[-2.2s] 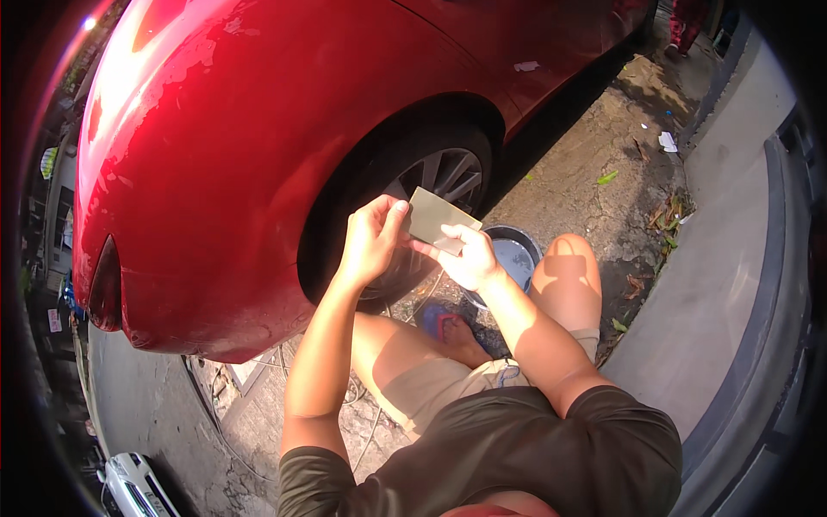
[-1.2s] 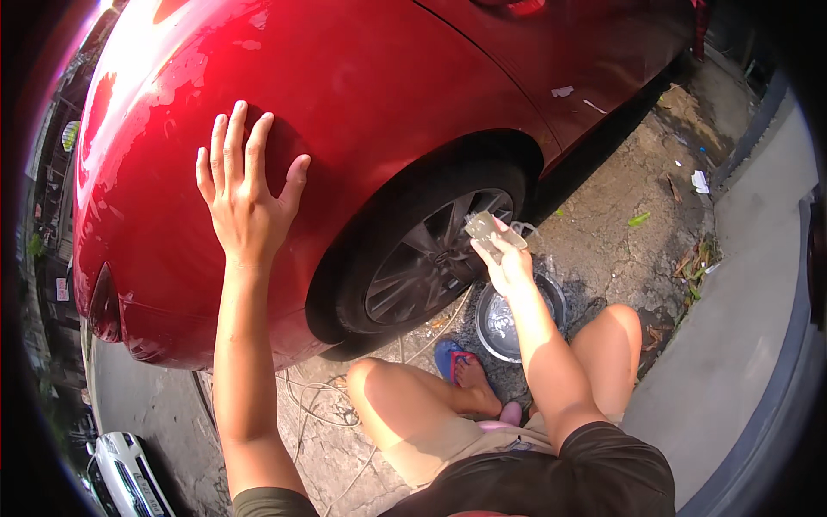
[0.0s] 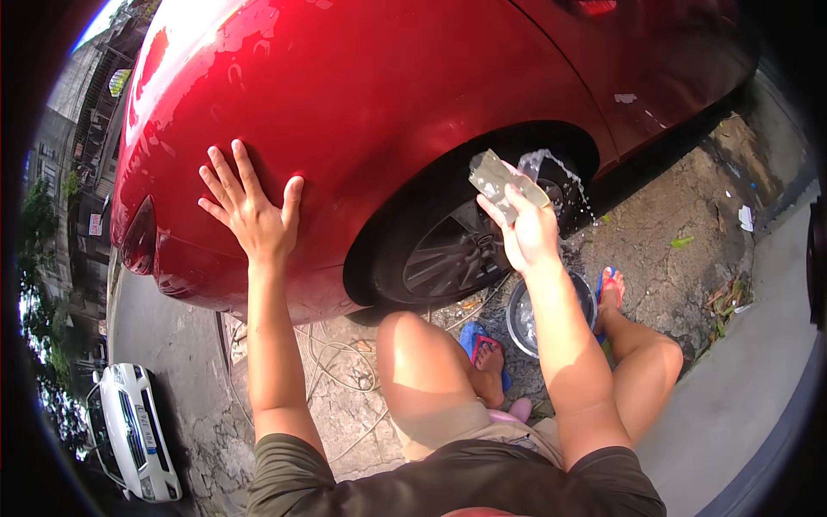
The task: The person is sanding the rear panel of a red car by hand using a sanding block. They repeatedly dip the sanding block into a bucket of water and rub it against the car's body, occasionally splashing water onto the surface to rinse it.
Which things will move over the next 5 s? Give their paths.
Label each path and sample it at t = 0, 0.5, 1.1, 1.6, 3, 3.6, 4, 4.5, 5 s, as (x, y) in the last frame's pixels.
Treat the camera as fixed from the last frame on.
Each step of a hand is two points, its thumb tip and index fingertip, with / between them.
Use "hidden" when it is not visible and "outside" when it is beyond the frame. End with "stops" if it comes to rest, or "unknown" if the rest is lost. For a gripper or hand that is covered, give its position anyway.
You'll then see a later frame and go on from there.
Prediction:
olive-grey sanding pad: (507, 186) (549, 268) (542, 243) (545, 169) (301, 151) (438, 5) (443, 16) (325, 101) (268, 244)
left hand: (304, 172)/(238, 138) (462, 45)/outside (305, 238)/(234, 224) (333, 70)/(285, 23) (226, 266)/(178, 256) unknown
right hand: (514, 194)/(505, 175) (548, 276)/(549, 262) (544, 245)/(539, 229) (565, 145)/(545, 137) (320, 157)/(316, 97) (382, 45)/outside (371, 47)/outside (333, 154)/(338, 100) (292, 233)/(265, 198)

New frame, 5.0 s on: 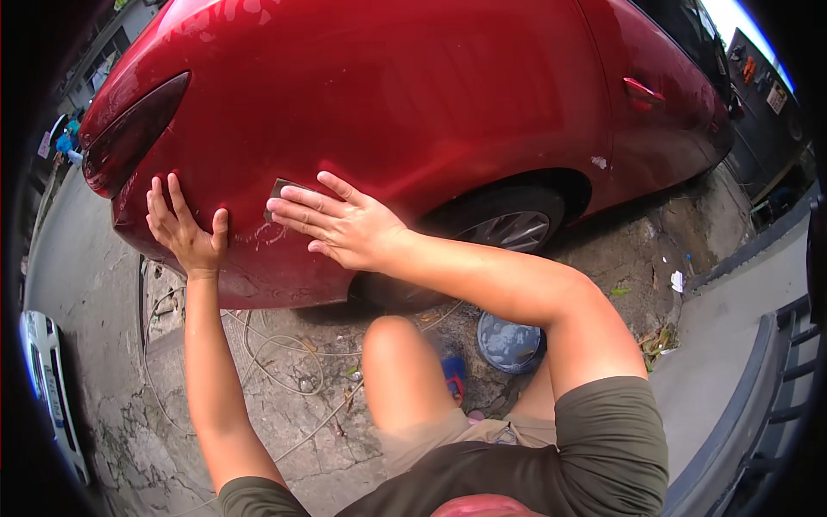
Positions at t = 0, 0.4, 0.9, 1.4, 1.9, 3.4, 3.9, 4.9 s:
olive-grey sanding pad: (292, 204) (332, 111) (254, 10) (214, 121) (287, 17) outside outside (331, 11)
left hand: (216, 206)/(160, 175) (200, 130)/(141, 109) (191, 132)/(150, 109) (183, 127)/(142, 102) (200, 131)/(147, 108) (293, 52)/outside (288, 43)/(269, 3) (236, 42)/(186, 3)
right hand: (325, 201)/(311, 150) (328, 179)/(310, 127) (237, 106)/(215, 63) (244, 116)/(215, 76) (297, 192)/(257, 158) (358, 26)/outside (353, 10)/outside (395, 6)/outside

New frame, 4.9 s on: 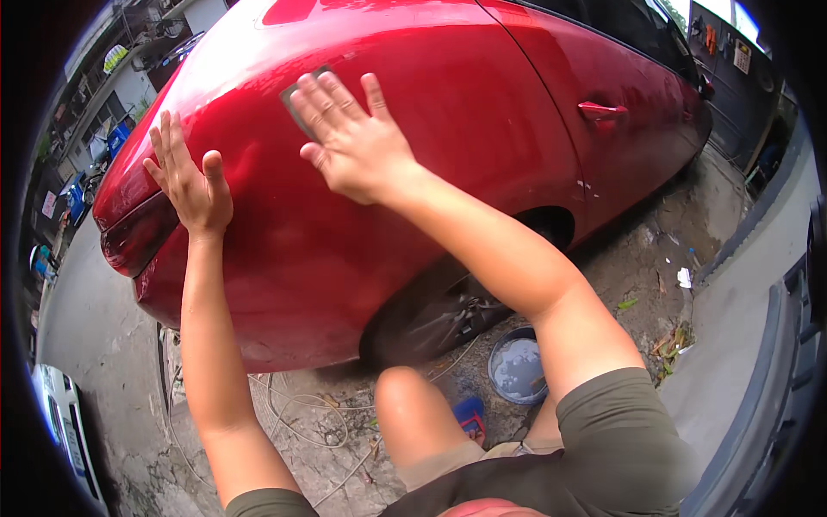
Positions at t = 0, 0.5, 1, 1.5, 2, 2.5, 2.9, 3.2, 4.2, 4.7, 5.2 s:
olive-grey sanding pad: (314, 102) (479, 112) (521, 79) (407, 65) (546, 133) (514, 336) (510, 308) (507, 286) (529, 373) (539, 48) (368, 34)
left hand: (239, 144)/(188, 101) (353, 202)/(330, 120) (358, 205)/(329, 122) (345, 189)/(296, 116) (428, 160)/(393, 84) (491, 142)/(489, 85) (368, 312)/(335, 281) (453, 308)/(463, 282) (329, 247)/(276, 197) (332, 236)/(308, 187) (315, 239)/(295, 194)
right hand: (368, 90)/(386, 43) (473, 133)/(479, 89) (521, 116)/(517, 73) (405, 119)/(399, 73) (520, 156)/(541, 125) (517, 337)/(513, 330) (530, 375)/(530, 369) (518, 295)/(513, 279) (536, 367)/(534, 362) (531, 62)/(540, 43) (371, 43)/(388, 11)

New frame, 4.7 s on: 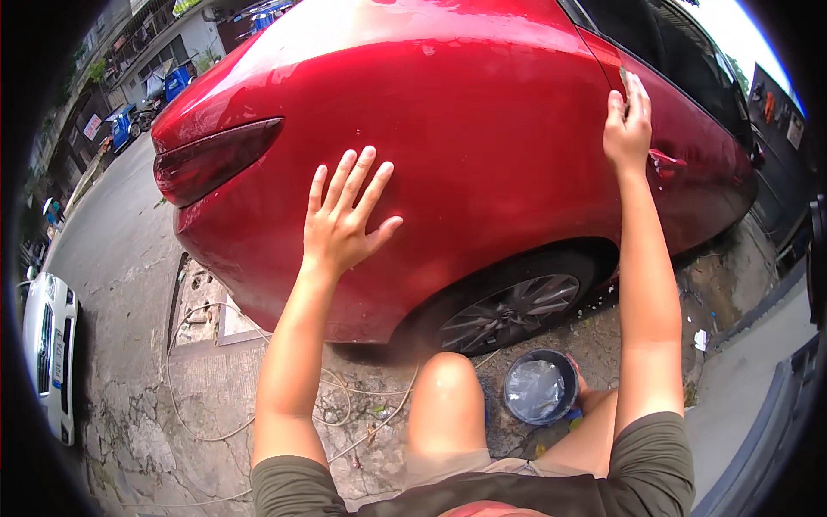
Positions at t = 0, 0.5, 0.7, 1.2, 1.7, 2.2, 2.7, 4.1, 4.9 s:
olive-grey sanding pad: (625, 88) (475, 37) (556, 46) (500, 44) (535, 37) (376, 35) (557, 36) (531, 30) (546, 44)
left hand: (405, 218)/(394, 166) (388, 218)/(381, 169) (388, 220)/(382, 171) (384, 220)/(376, 172) (388, 219)/(381, 172) (383, 223)/(378, 174) (386, 220)/(381, 170) (380, 220)/(374, 170) (377, 222)/(371, 174)
right hand: (617, 100)/(626, 83) (478, 46)/(496, 19) (522, 49)/(550, 25) (491, 58)/(531, 26) (461, 43)/(508, 14) (374, 57)/(416, 9) (481, 33)/(519, 10) (498, 30)/(534, 12) (509, 55)/(539, 25)

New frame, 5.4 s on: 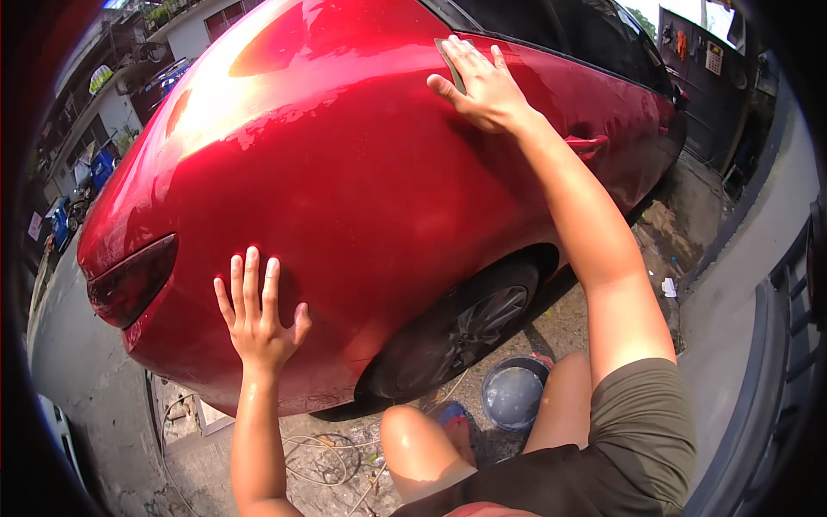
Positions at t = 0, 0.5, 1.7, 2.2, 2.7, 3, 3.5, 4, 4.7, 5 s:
olive-grey sanding pad: (455, 62) (460, 58) (501, 360) (516, 399) (471, 88) (465, 72) (466, 60) (402, 71) (516, 294) (501, 379)
left hand: (291, 300)/(269, 256) (293, 300)/(266, 253) (315, 119)/(271, 77) (488, 107)/(470, 48) (328, 126)/(284, 84) (325, 127)/(281, 84) (328, 129)/(283, 86) (326, 129)/(283, 87) (504, 93)/(470, 47) (438, 109)/(409, 54)
right hand: (424, 83)/(445, 35) (386, 79)/(424, 35) (512, 356)/(501, 346) (527, 379)/(524, 377) (473, 113)/(473, 75) (465, 82)/(457, 48) (470, 81)/(456, 50) (432, 86)/(418, 52) (540, 290)/(518, 272) (499, 385)/(496, 379)

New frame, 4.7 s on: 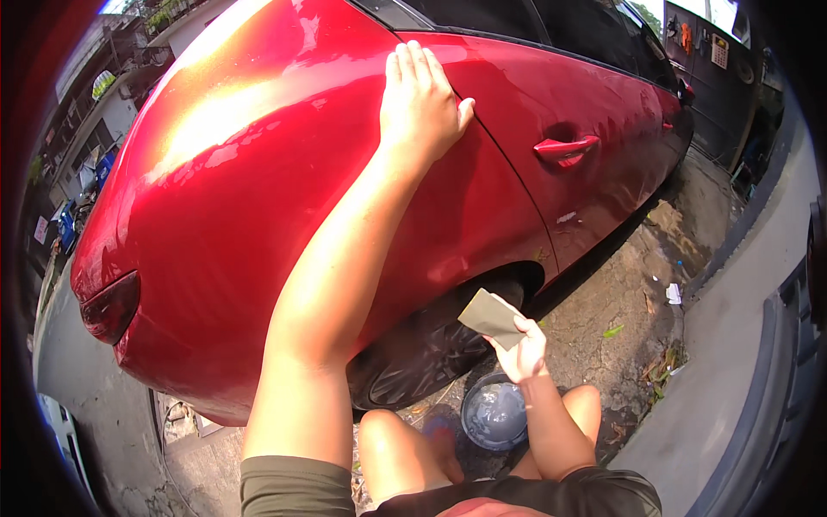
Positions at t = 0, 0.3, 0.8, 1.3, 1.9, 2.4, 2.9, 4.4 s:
olive-grey sanding pad: (492, 318) (490, 395) (514, 393) (413, 48) (158, 184) (128, 210) (123, 232) (123, 248)
left hand: (470, 98)/(428, 49) (386, 123)/(351, 66) (466, 121)/(434, 55) (189, 295)/(139, 276) (128, 276)/(100, 265) (125, 283)/(98, 270) (122, 287)/(95, 275) (122, 288)/(97, 283)
right hand: (518, 315)/(497, 294) (487, 401)/(485, 395) (520, 395)/(522, 391) (413, 79)/(418, 45) (162, 226)/(156, 160) (149, 247)/(128, 190) (168, 265)/(130, 230) (168, 281)/(129, 247)

